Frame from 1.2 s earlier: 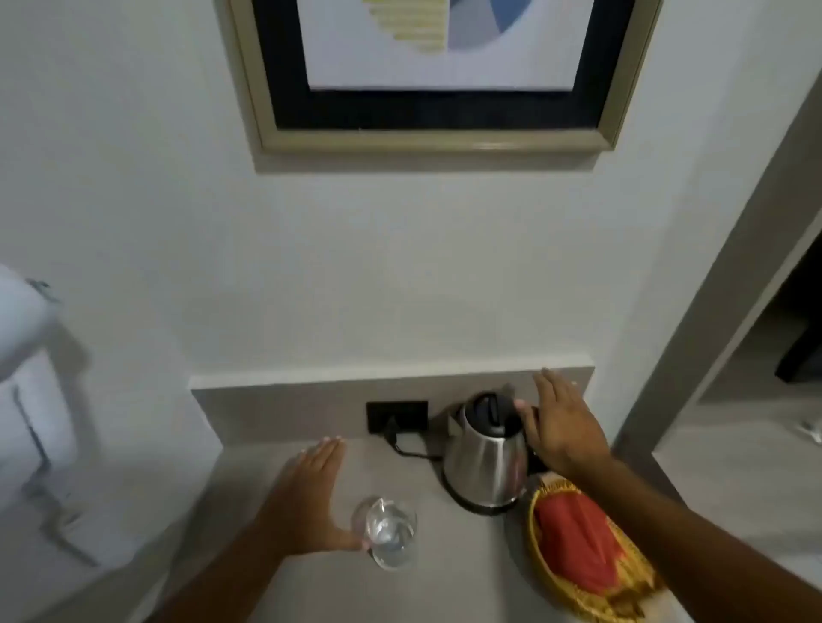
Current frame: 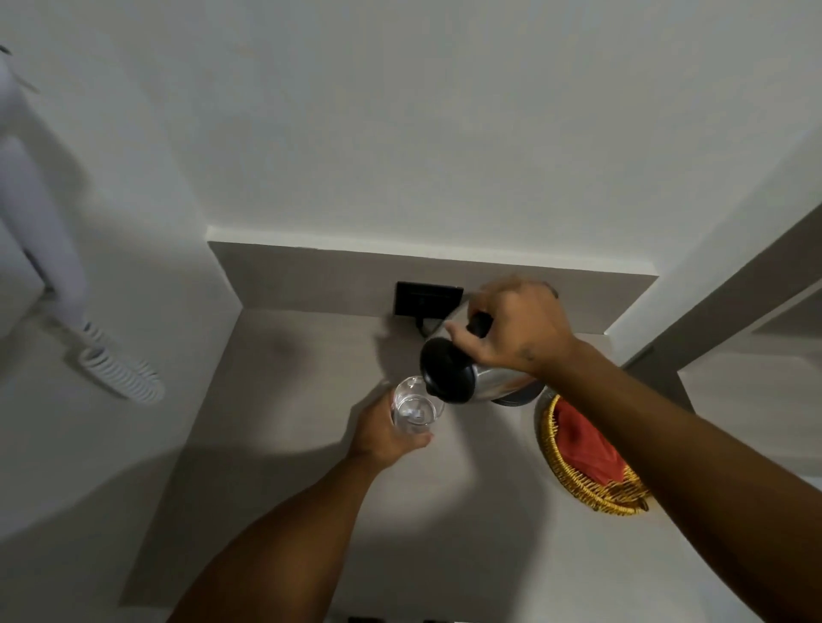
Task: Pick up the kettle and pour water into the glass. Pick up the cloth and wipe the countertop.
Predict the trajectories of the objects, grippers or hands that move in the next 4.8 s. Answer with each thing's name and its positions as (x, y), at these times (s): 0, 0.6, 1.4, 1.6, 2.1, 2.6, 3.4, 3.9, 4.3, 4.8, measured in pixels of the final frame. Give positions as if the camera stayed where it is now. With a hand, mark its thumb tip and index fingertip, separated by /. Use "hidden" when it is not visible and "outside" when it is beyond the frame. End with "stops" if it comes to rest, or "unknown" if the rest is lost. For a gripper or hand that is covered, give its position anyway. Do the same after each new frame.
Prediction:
stainless steel electric kettle: (488, 355) (486, 332) (492, 323) (493, 325) (488, 334) (515, 343) (524, 345) stops
red cloth: (587, 444) (587, 444) (587, 444) (587, 444) (587, 444) (587, 444) (587, 444) (588, 413) (530, 409) (463, 448)
left hand: (432, 442)/(412, 399) (436, 445)/(419, 401) (438, 444)/(416, 398) (439, 443)/(415, 397) (438, 444)/(416, 399) (437, 444)/(417, 393) (438, 445)/(416, 390) (421, 443)/(386, 384) (422, 445)/(387, 385) (442, 424)/(415, 377)
right hand: (451, 318)/(485, 329) (411, 340)/(450, 334) (416, 331)/(455, 326) (416, 331)/(454, 328) (425, 326)/(462, 327) (578, 291)/(577, 310) (607, 301)/(590, 321) (558, 422)/(581, 403) (511, 424)/(532, 399) (438, 476)/(444, 444)

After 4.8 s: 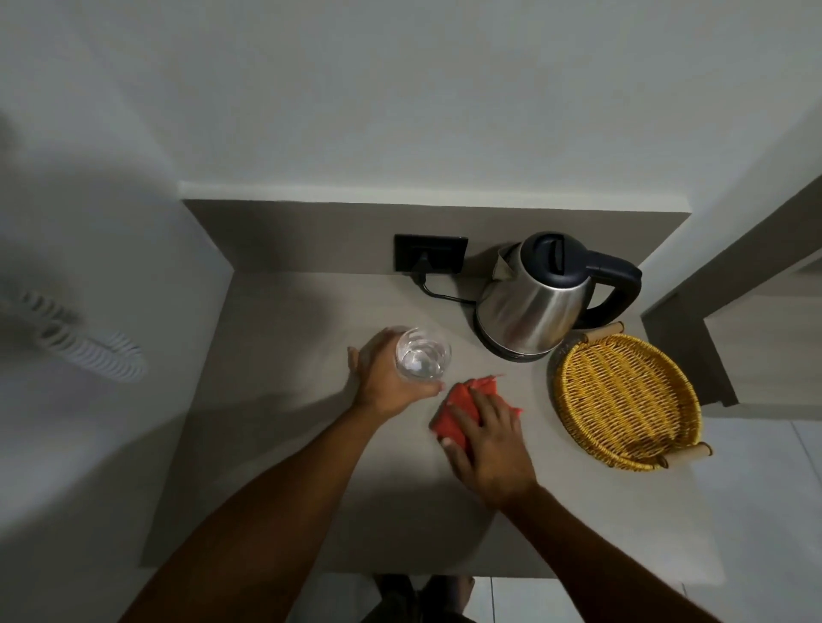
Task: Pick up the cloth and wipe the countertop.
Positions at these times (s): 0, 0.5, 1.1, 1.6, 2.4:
clear drinking glass: (421, 356) (352, 337) (379, 360) (421, 377) (420, 377)
red cloth: (470, 409) (454, 356) (453, 358) (470, 369) (610, 367)
left hand: (447, 385)/(417, 338) (385, 366)/(351, 319) (410, 392)/(384, 346) (448, 407)/(421, 356) (434, 419)/(405, 355)
right hand: (444, 438)/(451, 405) (434, 376)/(443, 351) (432, 376)/(441, 352) (454, 385)/(466, 359) (574, 367)/(607, 351)

